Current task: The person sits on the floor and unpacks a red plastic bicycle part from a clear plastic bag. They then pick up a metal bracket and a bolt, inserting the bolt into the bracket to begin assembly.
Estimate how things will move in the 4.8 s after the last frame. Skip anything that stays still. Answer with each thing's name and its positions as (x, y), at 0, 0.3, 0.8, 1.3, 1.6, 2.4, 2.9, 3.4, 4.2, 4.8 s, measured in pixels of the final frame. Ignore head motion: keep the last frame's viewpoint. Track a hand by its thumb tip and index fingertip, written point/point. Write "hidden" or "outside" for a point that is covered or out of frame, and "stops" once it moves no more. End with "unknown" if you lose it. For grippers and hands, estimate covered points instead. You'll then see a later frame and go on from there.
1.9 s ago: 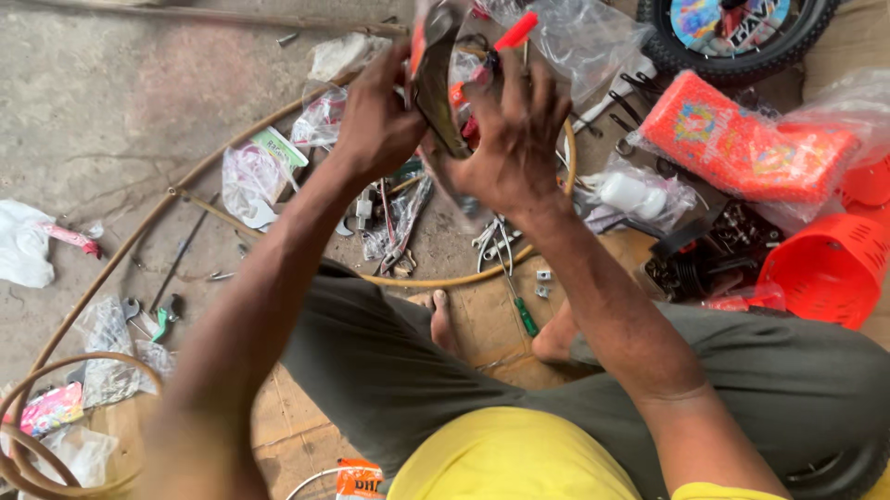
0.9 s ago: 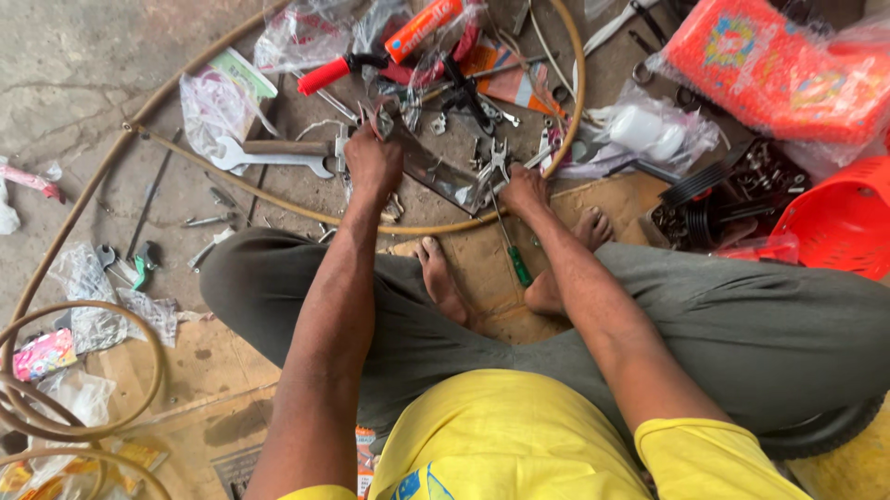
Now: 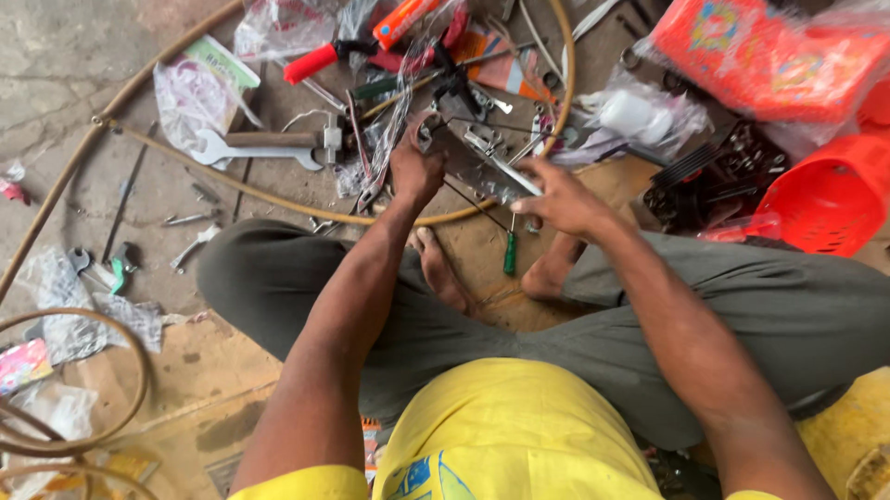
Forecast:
dark bicycle mudguard with wire stays: (463, 160) (464, 165) (474, 170) (470, 177) (475, 178) (475, 167) (478, 177) (478, 185) (478, 178) (476, 176)
small silver wrench: (506, 168) (496, 173) (486, 163) (482, 174) (487, 173) (486, 159) (486, 168) stops
left hand: (438, 153)/(426, 121) (445, 156)/(437, 121) (441, 158)/(447, 125) (451, 164)/(450, 135) (449, 155)/(450, 128) (452, 138)/(454, 112) (457, 148)/(452, 128) (463, 156)/(462, 130) (466, 151)/(459, 134) (457, 157)/(451, 142)
right hand: (514, 207)/(512, 181) (505, 206)/(500, 186) (518, 196)/(502, 147) (495, 205)/(498, 175) (494, 200)/(506, 171) (502, 183)/(516, 145) (496, 188)/(507, 161) (486, 192)/(493, 168) (487, 200)/(497, 161) (489, 204)/(497, 165)

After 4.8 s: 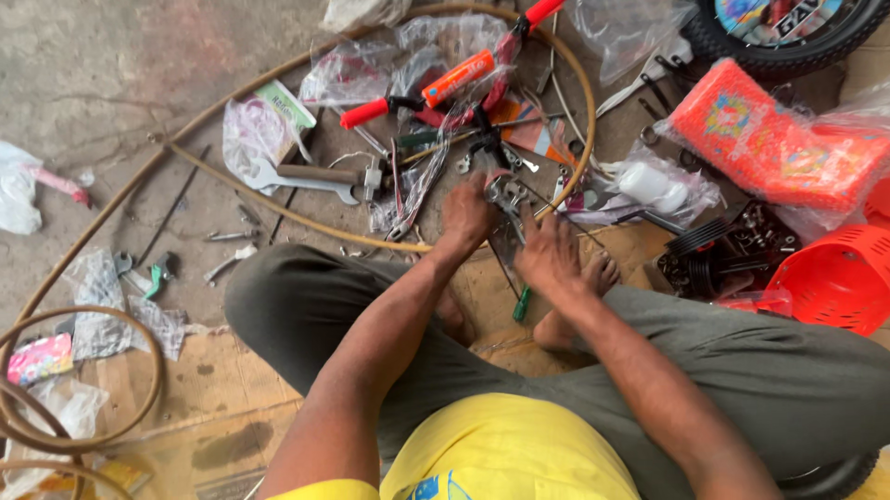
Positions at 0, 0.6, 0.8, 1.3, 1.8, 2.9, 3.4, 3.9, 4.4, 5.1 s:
dark bicycle mudguard with wire stays: (506, 222) (504, 229) (503, 219) (501, 213) (503, 215) (500, 212) (499, 213) (502, 218) (498, 217) (505, 204)
left hand: (490, 203)/(486, 188) (493, 207)/(488, 192) (491, 190)/(485, 168) (487, 187)/(477, 171) (482, 195)/(475, 176) (478, 194)/(485, 168) (480, 195)/(487, 170) (488, 199)/(491, 175) (484, 199)/(490, 179) (490, 194)/(497, 169)
right hand: (515, 250)/(526, 214) (511, 250)/(515, 222) (509, 252)/(506, 244) (518, 240)/(518, 247) (519, 238)/(513, 231) (520, 245)/(526, 208) (517, 258)/(522, 211) (515, 250)/(517, 226) (506, 248)/(512, 233) (510, 244)/(522, 215)

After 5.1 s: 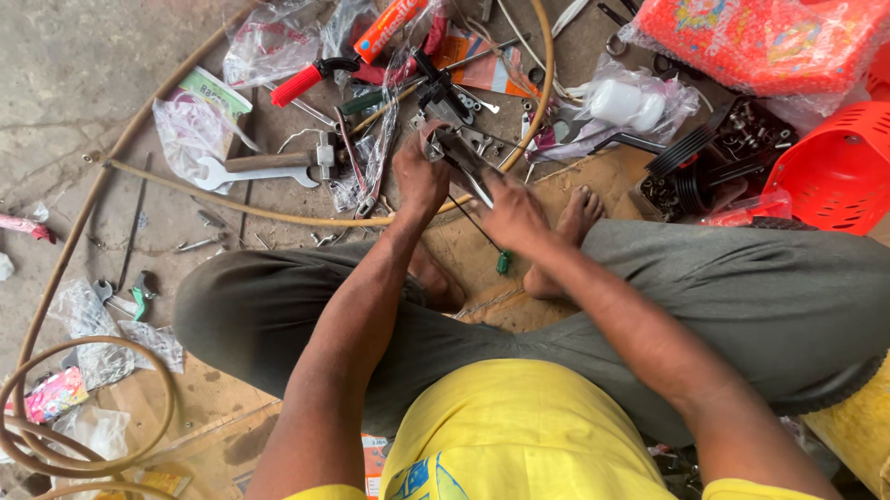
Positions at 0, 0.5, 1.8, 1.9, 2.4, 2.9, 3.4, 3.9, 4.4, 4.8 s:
dark bicycle mudguard with wire stays: (462, 161) (463, 166) (468, 164) (468, 167) (464, 151) (472, 167) (473, 175) (480, 144) (467, 161) (466, 151)
small silver wrench: (473, 182) (474, 169) (480, 176) (478, 173) (479, 161) (489, 170) (487, 176) (488, 169) (476, 166) (474, 160)
left hand: (443, 154)/(445, 126) (442, 154)/(445, 126) (446, 150)/(447, 130) (444, 153)/(444, 136) (443, 147)/(447, 117) (449, 148)/(442, 132) (453, 153)/(441, 141) (447, 125)/(444, 109) (449, 152)/(443, 124) (452, 154)/(445, 119)
right hand: (477, 202)/(485, 168) (498, 200)/(494, 150) (485, 201)/(488, 184) (477, 203)/(478, 198) (513, 175)/(503, 131) (508, 179)/(501, 138) (512, 200)/(510, 160) (490, 198)/(489, 196) (491, 195)/(493, 154) (499, 195)/(500, 146)

